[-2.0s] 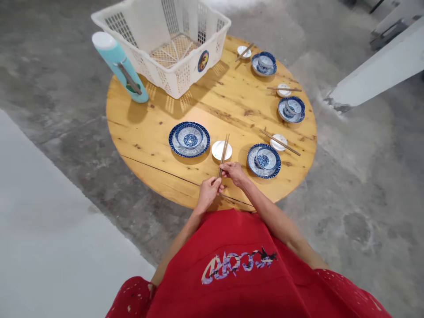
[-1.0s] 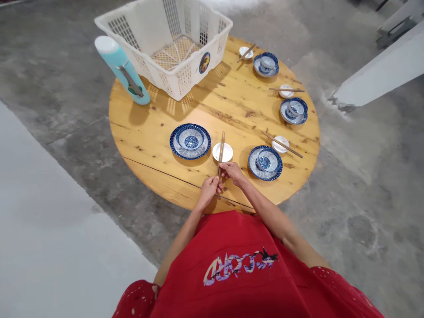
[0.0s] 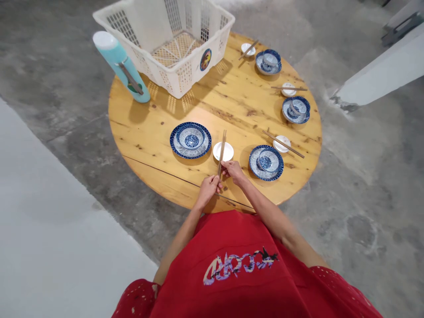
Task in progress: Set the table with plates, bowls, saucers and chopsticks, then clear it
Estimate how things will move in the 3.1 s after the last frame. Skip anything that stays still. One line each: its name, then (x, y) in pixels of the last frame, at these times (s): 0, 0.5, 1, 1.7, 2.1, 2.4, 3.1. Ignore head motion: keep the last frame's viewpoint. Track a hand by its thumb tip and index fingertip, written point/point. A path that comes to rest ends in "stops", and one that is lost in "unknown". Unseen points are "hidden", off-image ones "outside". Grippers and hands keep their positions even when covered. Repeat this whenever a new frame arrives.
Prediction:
left hand: (219, 176)/(221, 183) (216, 175)/(217, 183) (221, 162)/(217, 163) (224, 153)/(219, 151) stops
right hand: (220, 161)/(221, 168) (227, 168)/(227, 175) (238, 179)/(236, 185) (253, 188)/(251, 191) (253, 187)/(251, 192) (254, 187)/(252, 191) (254, 192)/(251, 195)

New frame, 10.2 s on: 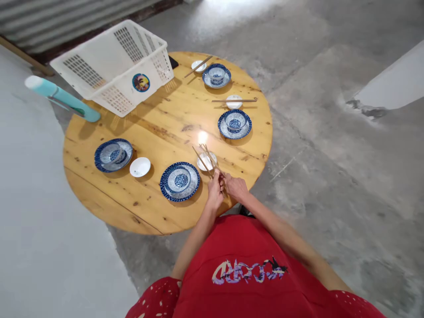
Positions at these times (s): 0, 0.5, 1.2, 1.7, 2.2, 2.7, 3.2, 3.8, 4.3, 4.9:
wooden chopsticks: (206, 168) (266, 156) (274, 128) (255, 105) (254, 102) (268, 74) (266, 61) (228, 61) (222, 50) (210, 39)
pair of wooden chopsticks: (235, 101) (235, 101) (235, 101) (235, 101) (233, 98) (255, 90) hidden hidden hidden hidden
pair of wooden chopsticks: (199, 66) (199, 66) (199, 66) (199, 66) (199, 66) (199, 66) (199, 66) (199, 66) (196, 66) (205, 58)
left hand: (219, 168)/(222, 176) (277, 163)/(274, 171) (283, 128)/(285, 134) (266, 97)/(271, 107) (256, 93)/(261, 101) (268, 64)/(268, 74) (268, 48)/(270, 60) (231, 42)/(236, 52) (220, 39)/(223, 49) (207, 30)/(207, 40)
right hand: (224, 181)/(227, 178) (272, 180)/(267, 172) (281, 147)/(277, 150) (270, 123)/(273, 132) (254, 102)/(251, 100) (277, 91)/(277, 96) (278, 70)/(279, 79) (247, 63)/(248, 71) (211, 57)/(206, 56) (224, 49)/(225, 56)

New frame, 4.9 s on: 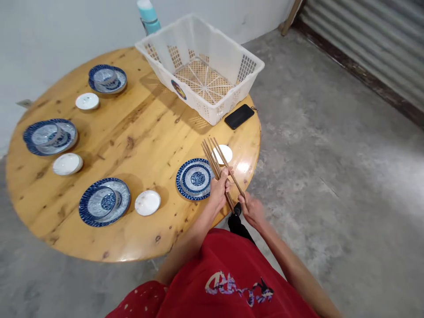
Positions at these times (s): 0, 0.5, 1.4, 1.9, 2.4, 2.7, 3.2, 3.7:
wooden chopsticks: (219, 175) (245, 170) (287, 145) (255, 134) (269, 112) (275, 101) (256, 102) (238, 105)
left hand: (228, 169)/(232, 171) (261, 167)/(258, 177) unknown
right hand: (240, 197)/(239, 199) (251, 196)/(251, 199) (291, 136)/(284, 131) (247, 129)/(246, 134) (267, 95)/(270, 110) (276, 80)/(274, 93) (269, 99)/(260, 109) (245, 106)/(245, 113)

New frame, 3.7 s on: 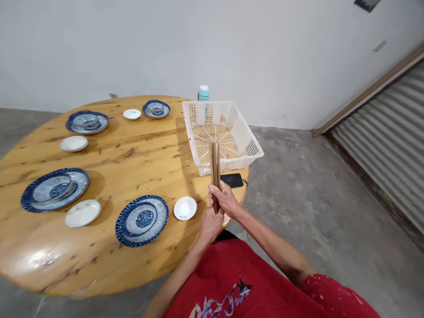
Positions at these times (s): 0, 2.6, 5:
wooden chopsticks: (215, 177) (234, 151) (234, 151)
left hand: (223, 205)/(222, 212) (181, 221)/(182, 220) outside
right hand: (209, 184)/(213, 189) (234, 138)/(231, 137) unknown

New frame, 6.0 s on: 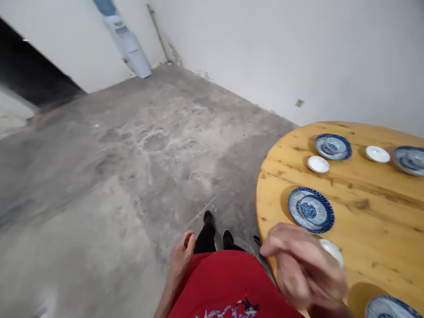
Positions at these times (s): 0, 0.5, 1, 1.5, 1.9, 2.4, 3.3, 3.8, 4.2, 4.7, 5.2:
blue and white patterned bowl: (411, 159) (411, 159) (411, 159) (411, 159) (411, 159) (411, 159) (411, 159) (414, 160) (411, 145) (336, 142) (327, 147)
left hand: (193, 236)/(195, 235) (209, 154)/(210, 158) (250, 132)/(250, 136) (278, 117)/(275, 122) (305, 115)/(299, 121) (322, 107)/(316, 111) (419, 127)/(410, 131) outside/(418, 148) outside/(420, 127) (356, 134)/(349, 133) (346, 139)/(341, 140)
right hand: (283, 250)/(273, 245) (239, 163)/(236, 159) (251, 137)/(249, 136) (292, 118)/(291, 117) (304, 123)/(302, 125) (316, 109)/(311, 113) (406, 127)/(391, 134) unknown

